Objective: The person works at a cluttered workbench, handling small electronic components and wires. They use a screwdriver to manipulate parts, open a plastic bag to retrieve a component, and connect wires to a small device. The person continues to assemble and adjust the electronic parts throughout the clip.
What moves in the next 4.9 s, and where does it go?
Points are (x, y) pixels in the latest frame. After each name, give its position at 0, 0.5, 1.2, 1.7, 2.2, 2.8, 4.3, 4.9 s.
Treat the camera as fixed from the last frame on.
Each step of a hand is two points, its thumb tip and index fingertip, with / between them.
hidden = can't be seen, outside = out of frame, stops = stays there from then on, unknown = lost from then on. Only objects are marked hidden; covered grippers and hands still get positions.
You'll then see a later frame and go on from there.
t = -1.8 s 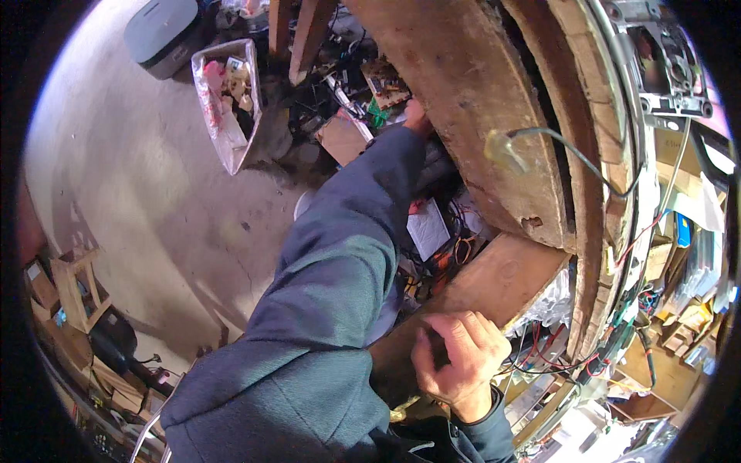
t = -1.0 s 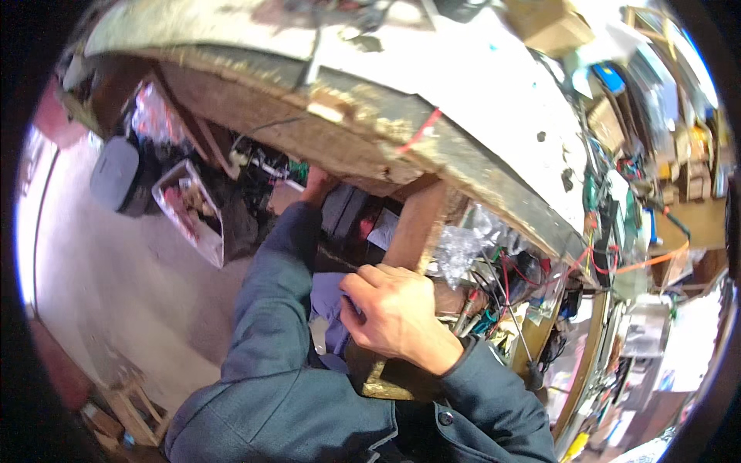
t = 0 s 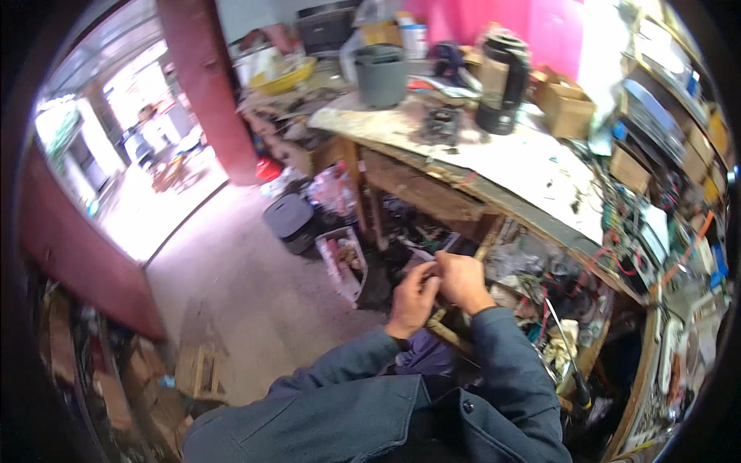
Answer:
small black component: (575, 205) (575, 205) (575, 205) (575, 205) (575, 205) (572, 196) (567, 180) (666, 420)
left hand: (433, 279)/(430, 265) (472, 283)/(461, 264) (513, 275)/(515, 255) (528, 238)/(534, 232) (536, 248)/(541, 247) (535, 249)/(539, 247) (529, 248)/(535, 246) (532, 251)/(539, 251)
right hand: (436, 272)/(440, 266) (456, 278)/(454, 266) (502, 279)/(505, 271) (535, 267)/(539, 256) (572, 202)/(577, 195) (575, 199)/(573, 194) (566, 189)/(567, 188) (661, 427)/(666, 422)

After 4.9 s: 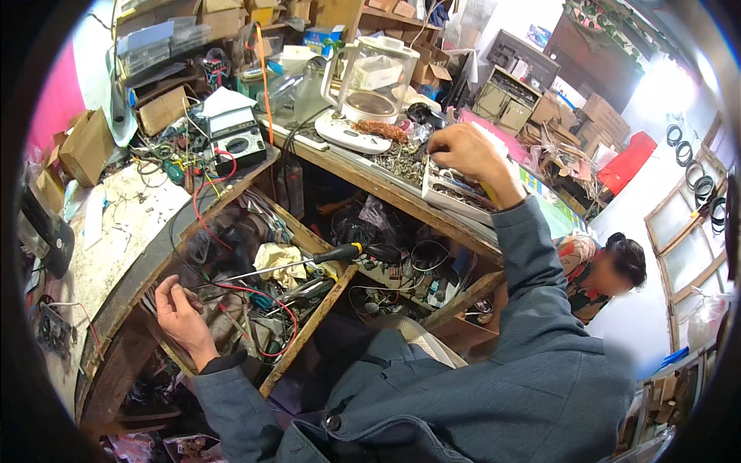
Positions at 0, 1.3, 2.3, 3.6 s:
left hand: (175, 286)/(177, 277) (184, 281)/(185, 275) (177, 277)/(191, 270) (177, 281)/(188, 270)
right hand: (433, 156)/(431, 148) (152, 201)/(155, 196) (151, 227)/(145, 221) (156, 203)/(155, 200)

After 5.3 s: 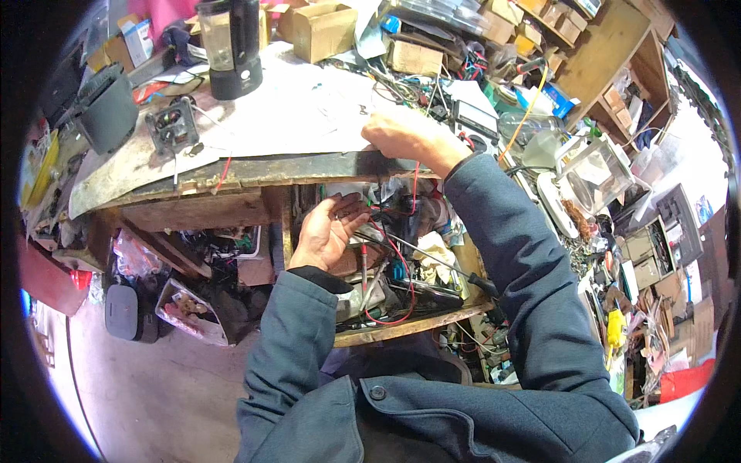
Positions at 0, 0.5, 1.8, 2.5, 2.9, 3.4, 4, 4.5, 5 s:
right hand: (379, 140)/(378, 137) (343, 190)/(345, 186) (385, 126)/(383, 125) (344, 202)/(345, 196) (339, 120)/(339, 119) (337, 117)/(338, 115) (348, 112)/(351, 105) (330, 178)/(332, 173) (345, 119)/(343, 116)

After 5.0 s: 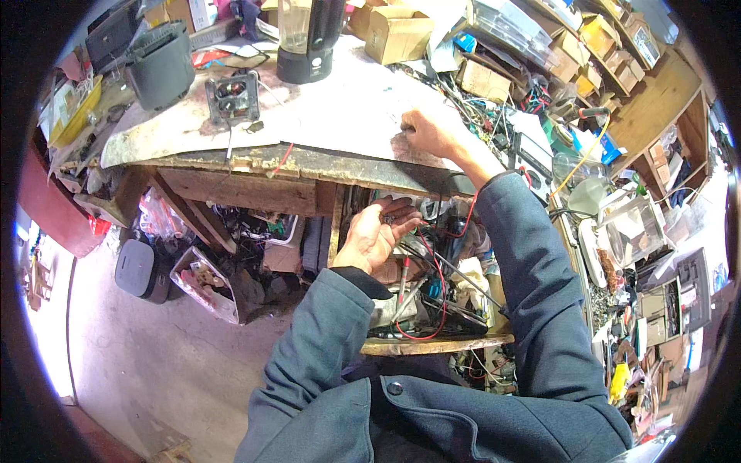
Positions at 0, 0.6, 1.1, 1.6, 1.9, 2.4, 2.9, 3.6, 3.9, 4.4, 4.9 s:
handful of metal screws: (394, 215) (397, 215) (382, 216) (389, 218) (390, 219) (391, 219) (383, 222) (375, 213) (368, 212) (372, 218) (375, 225)
left hand: (386, 200)/(400, 198) (388, 197)/(403, 194) (367, 194)/(387, 192) (378, 197)/(391, 197) (382, 198)/(397, 198) (385, 198)/(400, 198) (375, 196)/(391, 191) (369, 195)/(383, 189) (357, 190)/(372, 188) (369, 200)/(385, 204) (369, 195)/(392, 202)
right hand: (412, 128)/(410, 125) (398, 118)/(401, 112) (392, 221)/(399, 211) (404, 137)/(405, 132) (443, 111)/(442, 106) (438, 113)/(438, 110) (387, 199)/(388, 191) (411, 91)/(411, 89) (381, 156)/(386, 152) (378, 224)/(385, 219) (416, 243)/(419, 243)

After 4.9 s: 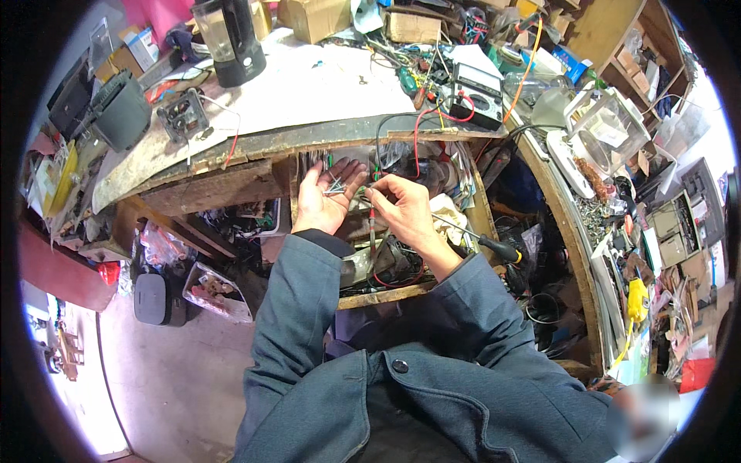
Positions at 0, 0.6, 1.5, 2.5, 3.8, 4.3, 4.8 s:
small clear zip bag: hidden hidden hidden hidden (473, 62) (473, 61) (460, 39)
small white paper sheet: (472, 59) (472, 59) (471, 55) (455, 16) (433, 38) stops
handful of metal screws: (335, 186) (332, 190) (344, 187) stops
left hand: (322, 161)/(346, 161) (327, 165)/(334, 173) (334, 166)/(344, 164) stops
right hand: (371, 191)/(376, 191) (441, 65)/(442, 67) (486, 47)/(489, 44) (480, 17)/(480, 10) (488, 68)/(488, 63) (487, 58)/(486, 56) (479, 43)/(478, 35)

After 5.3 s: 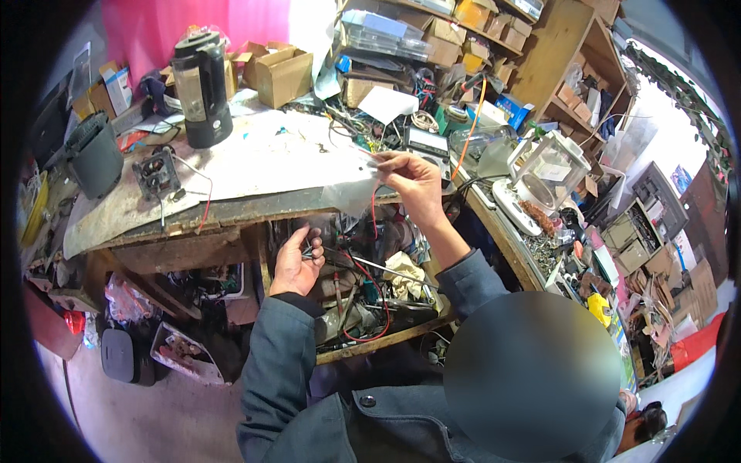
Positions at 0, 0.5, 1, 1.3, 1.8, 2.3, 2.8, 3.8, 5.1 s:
small clear zip bag: (351, 185) (333, 217) (337, 221) (337, 225) (336, 226) (330, 230) (334, 230) (324, 244) (334, 274)
left hand: (305, 224)/(314, 232) (308, 225)/(314, 234) (310, 227)/(312, 237) (308, 228)/(311, 237) (302, 229)/(302, 243) (296, 230)/(301, 248) (306, 228)/(307, 248) (325, 243)/(325, 253) (336, 254)/(336, 255)
right hand: (382, 173)/(382, 167) (363, 215)/(360, 207) (366, 216)/(367, 197) (367, 220)/(366, 206) (366, 224)/(370, 213) (360, 228)/(359, 223) (358, 229)/(366, 232) (338, 260)/(350, 258) (343, 264)/(340, 259)

